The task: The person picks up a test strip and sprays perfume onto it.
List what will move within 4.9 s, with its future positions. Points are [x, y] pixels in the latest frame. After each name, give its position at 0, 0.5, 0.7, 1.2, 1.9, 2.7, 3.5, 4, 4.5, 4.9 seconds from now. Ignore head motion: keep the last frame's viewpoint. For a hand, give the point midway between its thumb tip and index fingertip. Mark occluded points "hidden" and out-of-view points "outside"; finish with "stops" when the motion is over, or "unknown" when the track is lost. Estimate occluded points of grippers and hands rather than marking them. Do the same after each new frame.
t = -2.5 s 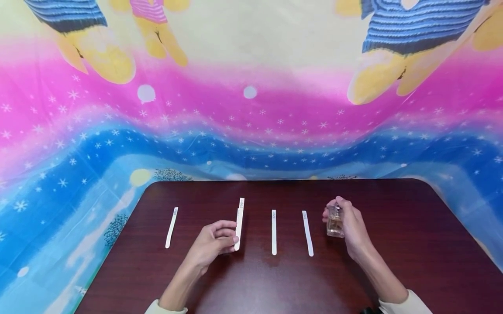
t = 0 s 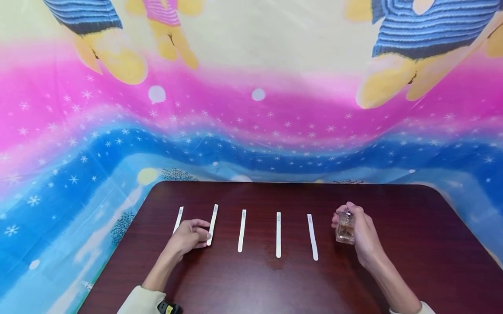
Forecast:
white paper test strip: [242, 230] [242, 230] [242, 230] [242, 230] [241, 228] [246, 228] [248, 228] [253, 225] [261, 222] [271, 222]
glass perfume bottle: [345, 229] [345, 228] [346, 228] [347, 227] [347, 226] [348, 226] [347, 226] [344, 224] [342, 222] [338, 221]
left hand: [212, 233] [212, 233] [210, 232] [225, 231] [243, 238] [243, 237] [246, 238] [252, 236] [262, 233] [272, 231]
right hand: [346, 208] [346, 208] [347, 208] [348, 207] [349, 205] [350, 205] [348, 205] [345, 203] [342, 202] [339, 201]

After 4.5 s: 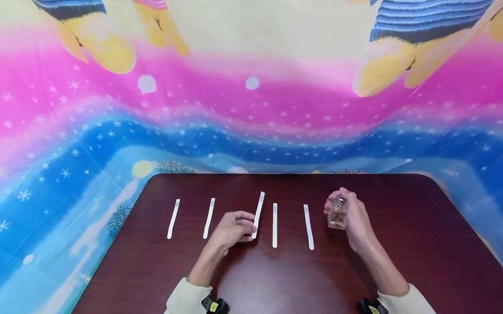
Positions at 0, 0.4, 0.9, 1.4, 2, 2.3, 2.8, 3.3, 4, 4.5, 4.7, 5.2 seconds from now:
white paper test strip: [258, 215] [268, 215] [277, 215] [280, 215] [292, 220] [295, 221] [298, 223] [300, 224] [300, 223] [293, 221] [289, 218] [279, 215]
glass perfume bottle: [338, 214] [334, 213] [330, 213] [325, 214] [321, 213] [321, 213] [320, 215] [318, 217] [320, 211] [325, 210] stops
left hand: [259, 225] [268, 223] [278, 224] [282, 226] [294, 230] [298, 231] [301, 234] [303, 235] [302, 234] [296, 230] [291, 229] [281, 225]
right hand: [339, 194] [335, 193] [330, 193] [323, 194] [319, 195] [319, 193] [318, 197] [316, 201] [323, 192] [328, 190] stops

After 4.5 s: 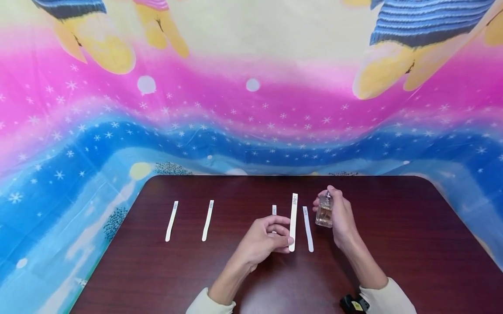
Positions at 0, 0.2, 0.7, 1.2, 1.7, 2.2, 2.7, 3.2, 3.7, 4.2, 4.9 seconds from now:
white paper test strip: [293, 222] [288, 220] [279, 217] [264, 213] [254, 213] [245, 214] [243, 217] stops
glass perfume bottle: [325, 212] [326, 212] [327, 214] [332, 215] [334, 218] stops
left hand: [296, 232] [291, 230] [281, 227] [267, 223] [256, 222] [247, 223] [245, 225] [244, 228] [242, 230] [241, 228] [266, 234]
right hand: [327, 192] [329, 192] [328, 194] [333, 194] [334, 196] stops

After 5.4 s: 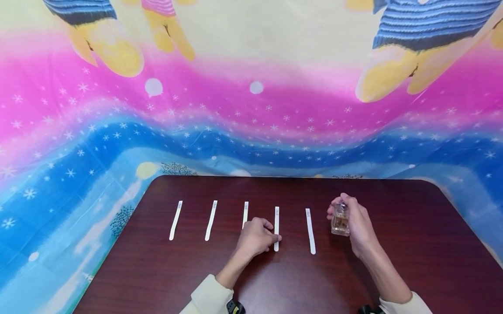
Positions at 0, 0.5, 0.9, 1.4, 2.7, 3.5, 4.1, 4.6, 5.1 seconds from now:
white paper test strip: [277, 228] [277, 228] [280, 228] [280, 228] [283, 223] [281, 217] [286, 219] [294, 221] [301, 219]
glass perfume bottle: [340, 221] [337, 219] [338, 220] [340, 221] [338, 221] [335, 219] [331, 220] [326, 217] [324, 213]
left hand: [280, 237] [280, 236] [280, 236] [280, 236] [284, 236] [284, 226] [289, 229] [297, 231] [304, 229]
right hand: [341, 198] [337, 197] [338, 198] [340, 199] [338, 199] [335, 198] [331, 199] [324, 197] [323, 193]

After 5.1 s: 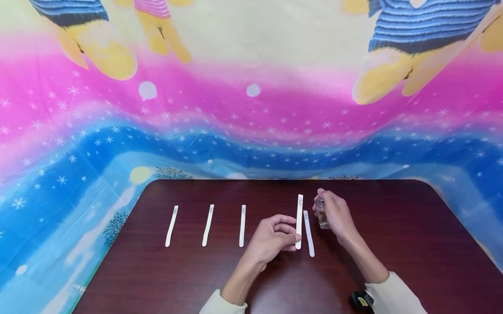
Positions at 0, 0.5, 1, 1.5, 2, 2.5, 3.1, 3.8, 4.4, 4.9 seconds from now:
white paper test strip: [299, 222] [304, 222] [305, 223] [297, 222] [287, 224] [282, 228] stops
glass perfume bottle: [322, 215] [317, 213] [315, 213] [325, 212] [333, 215] [335, 217] [335, 218] [342, 220] [350, 221] [351, 222]
left hand: [303, 231] [307, 231] [307, 232] [299, 231] [290, 232] [284, 233] [282, 236] [284, 236] [310, 239] [315, 241]
right hand: [320, 195] [314, 197] [315, 196] [325, 192] [332, 195] [334, 197] [333, 197] [341, 199] [349, 199] [349, 200]

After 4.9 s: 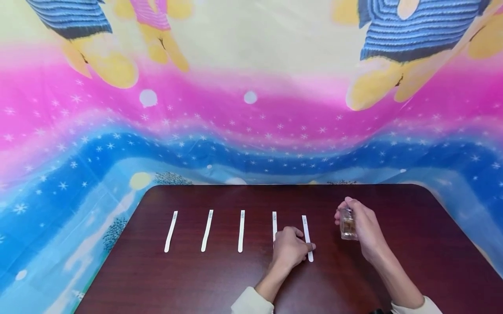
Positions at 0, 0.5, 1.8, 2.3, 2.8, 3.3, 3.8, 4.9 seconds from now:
white paper test strip: [307, 237] [309, 236] [325, 234] [333, 237] [339, 234] [340, 234] [335, 232] [318, 232]
glass perfume bottle: [348, 225] [348, 225] [350, 225] [355, 226] stops
left hand: [313, 244] [312, 247] [331, 245] [340, 247] [346, 244] [346, 243] [342, 242] [324, 243]
right hand: [345, 203] [346, 204] [347, 203] [352, 206] [354, 206] [356, 204] [359, 203] [355, 206]

